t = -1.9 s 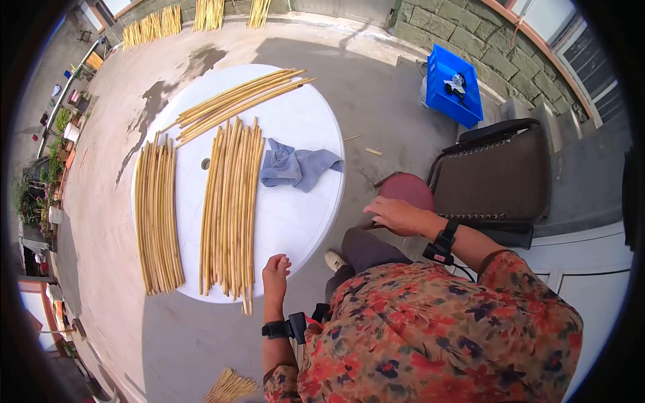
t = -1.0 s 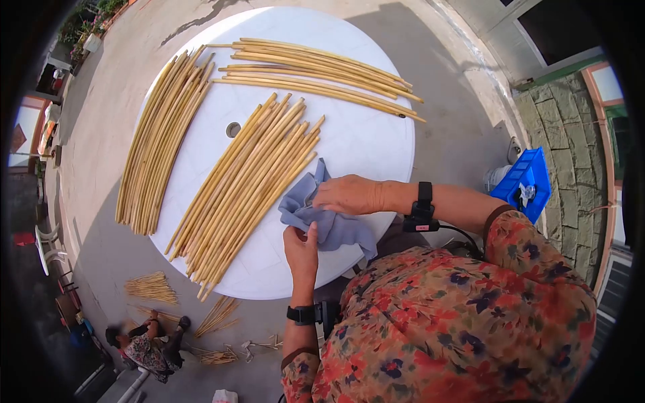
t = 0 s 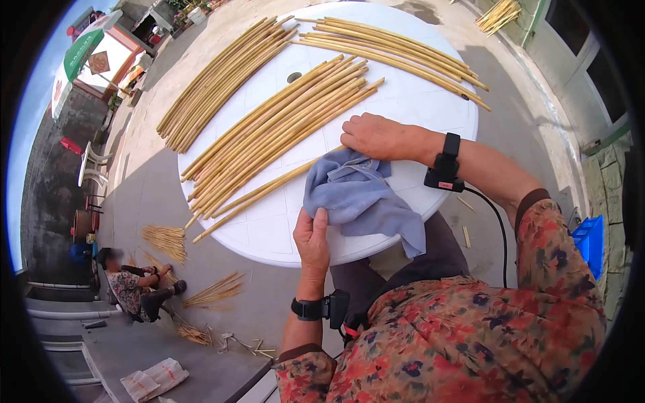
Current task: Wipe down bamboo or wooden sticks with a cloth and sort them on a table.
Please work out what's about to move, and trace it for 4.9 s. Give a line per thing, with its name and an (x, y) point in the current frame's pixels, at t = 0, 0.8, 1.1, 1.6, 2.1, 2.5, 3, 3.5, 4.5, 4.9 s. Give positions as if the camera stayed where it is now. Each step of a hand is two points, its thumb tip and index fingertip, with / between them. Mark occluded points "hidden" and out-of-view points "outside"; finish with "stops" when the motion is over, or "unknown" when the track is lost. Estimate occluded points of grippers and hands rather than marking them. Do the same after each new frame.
blue-grey cloth: (358, 197) (362, 231) (364, 202) (326, 193) (260, 192) (360, 210) (355, 203) (352, 202) (336, 176) (363, 199)
pair of bamboo sticks: (274, 185) (265, 140) (245, 155) (313, 192) (430, 210) (346, 132) (275, 164) (273, 176) (422, 119) (303, 205)
left hand: (320, 207)/(320, 194) (348, 212)/(345, 190) (351, 194)/(357, 186) (293, 178)/(301, 169) (225, 181)/(237, 169) (318, 195)/(334, 173) (331, 191)/(340, 183) (324, 195)/(334, 185) (324, 160)/(323, 149) (341, 242)/(331, 224)
right hand: (358, 143)/(356, 141) (364, 210)/(370, 207) (357, 218)/(361, 210) (416, 248)/(426, 234) (503, 265)/(505, 259) (460, 219)/(453, 226) (375, 229)/(375, 219) (378, 232)/(382, 220) (496, 234)/(497, 227) (433, 217)/(431, 207)

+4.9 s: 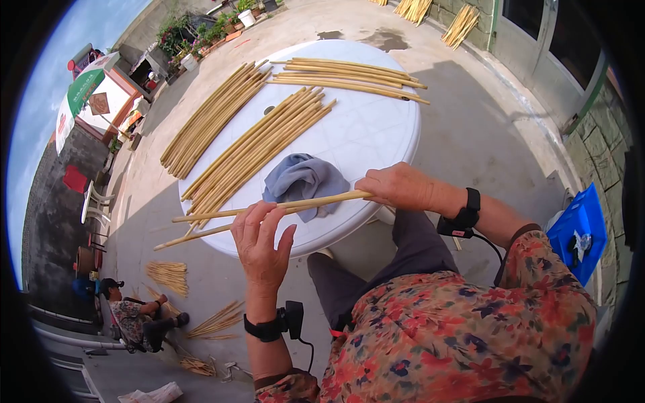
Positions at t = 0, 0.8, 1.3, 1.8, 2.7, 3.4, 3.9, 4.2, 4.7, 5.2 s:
blue-grey cloth: (304, 182) (299, 184) (316, 187) (321, 194) (343, 167) (368, 149) (336, 191) (334, 193) (353, 156) (372, 139)
pair of bamboo sticks: (274, 211) (260, 224) (270, 192) (316, 175) (343, 210) (285, 225) (332, 188) (333, 196) (334, 230) (295, 246)
left hand: (291, 220)/(281, 204) (279, 265)/(284, 256) (291, 226)/(299, 222) (329, 208)/(322, 201) (341, 249)/(338, 254) (298, 251)/(304, 247) (334, 220)/(335, 224) (337, 236)/(340, 239) (327, 277)/(327, 276) (298, 290)/(305, 292)
right hand: (376, 197)/(373, 189) (324, 183)/(320, 164) (343, 147)/(319, 155) (331, 206)/(320, 193) (359, 132)/(351, 136) (381, 121)/(369, 119) (342, 177)/(329, 182) (340, 174)/(331, 182) (368, 121)/(360, 126) (398, 106)/(384, 106)

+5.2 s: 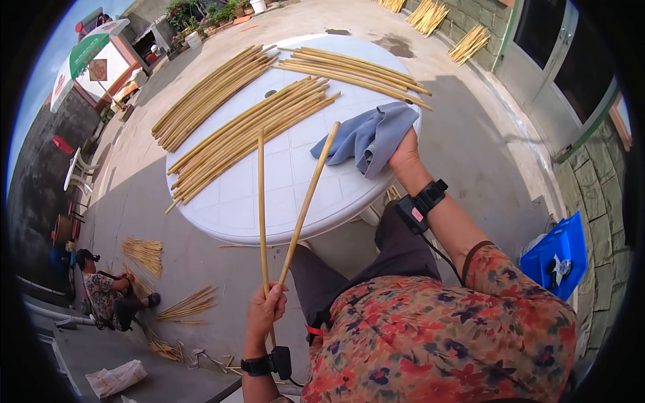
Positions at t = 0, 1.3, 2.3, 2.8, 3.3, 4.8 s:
blue-grey cloth: (371, 137) (335, 155) (299, 203) (322, 202) (354, 177) (323, 175)
pair of bamboo sticks: (278, 237) (334, 226) (274, 154) (329, 219) (304, 237) (320, 161)
left hand: (277, 284)/(283, 287) (312, 264)/(320, 278) (323, 245)/(320, 239) (281, 260)/(273, 258) (248, 286)/(240, 284) (312, 242)/(310, 247)
right hand: (402, 108)/(388, 105) (360, 124)/(353, 128) (299, 186)/(290, 174) (323, 229)/(319, 223) (371, 183)/(368, 180) (340, 140)/(328, 145)

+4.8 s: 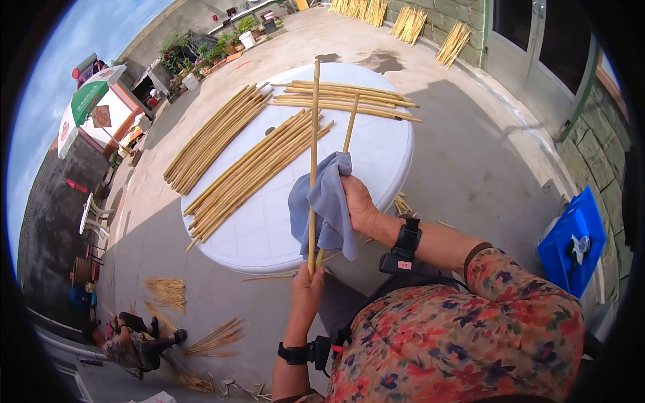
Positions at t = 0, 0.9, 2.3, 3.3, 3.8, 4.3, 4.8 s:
blue-grey cloth: (322, 205) (324, 199) (352, 162) (301, 236) (370, 180) (307, 205) (298, 231)
pair of bamboo sticks: (319, 191) (274, 207) (248, 242) (249, 275) (235, 283) (251, 270) (259, 265)
left hand: (321, 267)/(321, 271) (283, 265)/(298, 270) (275, 302)/(282, 301) (216, 264)/(227, 254) (173, 305)/(181, 304) (227, 262)/(230, 253) (227, 265)/(236, 251)
right hand: (333, 170)/(324, 176) (329, 176)/(314, 183) (357, 128)/(344, 133) (302, 259)/(296, 253) (390, 173)/(384, 164) (309, 206)/(294, 196) (291, 256)/(278, 246)

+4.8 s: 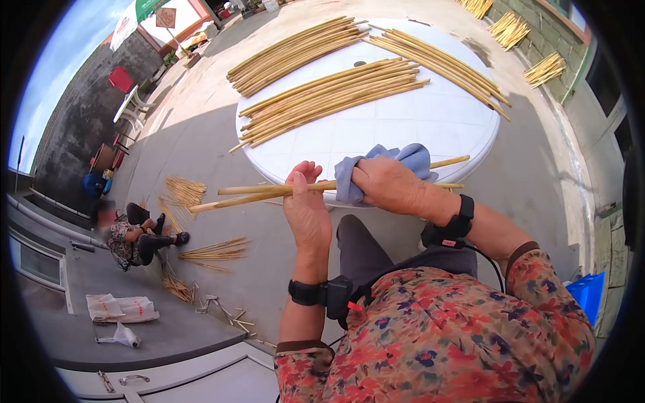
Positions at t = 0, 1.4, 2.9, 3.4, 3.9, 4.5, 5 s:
blue-grey cloth: (381, 166) (400, 135) (404, 148) stops
pair of bamboo sticks: (331, 185) (345, 209) (457, 58) (443, 55) hidden hidden hidden
pair of bamboo sticks: hidden hidden hidden (353, 94) (353, 94) (344, 108) (343, 121)
left hand: (296, 172)/(308, 162) (227, 181)/(238, 182) (394, 165)/(396, 151) stops
right hand: (363, 190)/(355, 174) (414, 143)/(408, 126) (492, 96)/(495, 96) (480, 93)/(483, 89) (452, 85)/(447, 83) (420, 97)/(416, 95) (427, 108)/(424, 107)

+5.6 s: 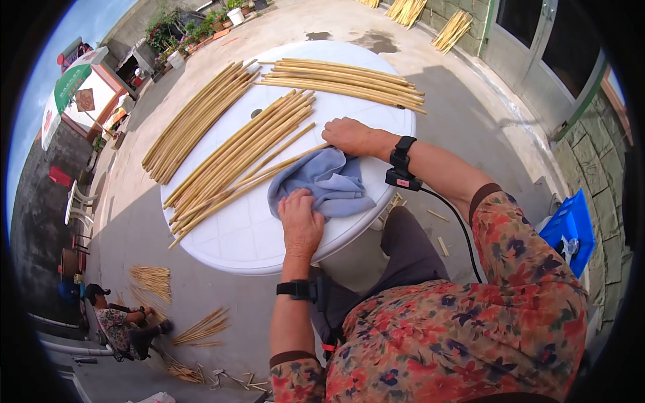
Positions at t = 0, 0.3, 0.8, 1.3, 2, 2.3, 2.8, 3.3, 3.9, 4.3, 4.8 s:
blue-grey cloth: (322, 184) (322, 184) (295, 190) (305, 219) (258, 206) (255, 210) (254, 204) (291, 202) (304, 205) (276, 200) (266, 200)
pair of bamboo sticks: (252, 184) (248, 184) (293, 126) (257, 180) (235, 198) (297, 226) (363, 235) (336, 155) (258, 184) (291, 215) (368, 224)
left hand: (312, 210)/(311, 199) (311, 208)/(310, 198) (270, 214)/(275, 202) (284, 224)/(292, 209) (245, 190)/(251, 187) (217, 200)/(228, 196) (217, 196)/(228, 187) (274, 196)/(286, 186) (291, 195)/(301, 190) (233, 194)/(244, 186) (222, 199)/(234, 187)
right hand: (335, 139)/(334, 138) (337, 145)/(333, 141) (376, 172)/(377, 170) (348, 213)/(346, 211) (338, 234)/(340, 223) (399, 247)/(396, 238) (456, 260)/(451, 249) (415, 223)/(408, 211) (343, 225)/(335, 207) (403, 243)/(394, 230) (464, 255)/(459, 246)

